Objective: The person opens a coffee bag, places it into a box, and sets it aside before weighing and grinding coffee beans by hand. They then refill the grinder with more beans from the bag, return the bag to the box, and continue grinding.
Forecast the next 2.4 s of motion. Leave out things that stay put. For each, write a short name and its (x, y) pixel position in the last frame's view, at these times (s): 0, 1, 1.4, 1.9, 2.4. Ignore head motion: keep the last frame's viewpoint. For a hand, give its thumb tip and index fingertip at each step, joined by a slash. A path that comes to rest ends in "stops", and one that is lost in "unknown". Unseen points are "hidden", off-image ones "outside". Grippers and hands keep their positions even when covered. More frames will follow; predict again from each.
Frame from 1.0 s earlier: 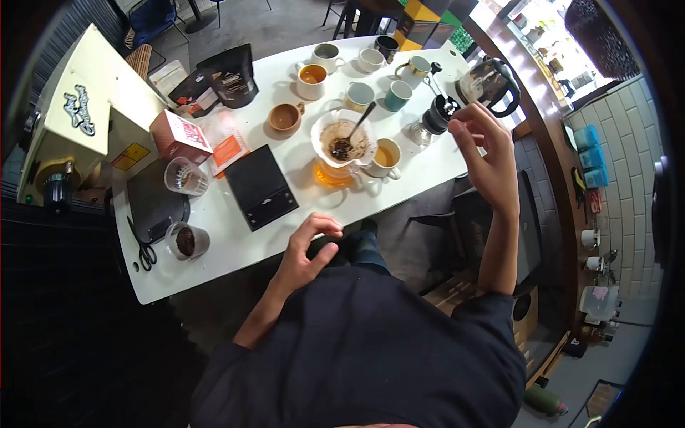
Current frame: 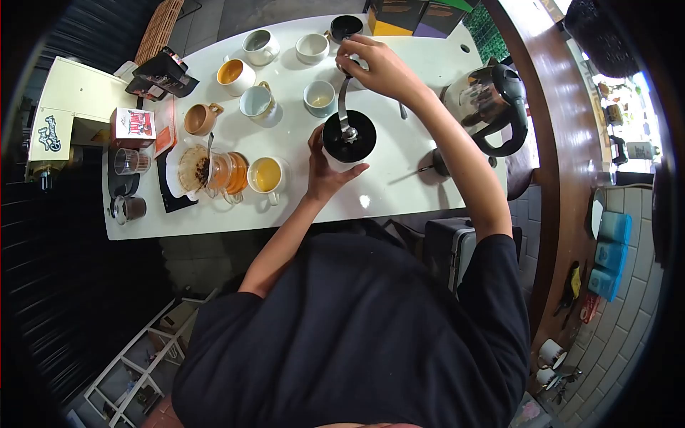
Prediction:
black manual coffee grinder: (349, 140) (346, 190) (357, 205) (349, 191) (354, 197)
left hand: (367, 166)/(326, 128) (347, 248)/(354, 185) (360, 262)/(344, 193) (361, 233)/(348, 187) (365, 222)/(356, 191)
right hand: (340, 58)/(342, 52) (421, 138)/(421, 132) (437, 165)/(437, 158) (423, 242)/(428, 230) (334, 286)/(342, 279)

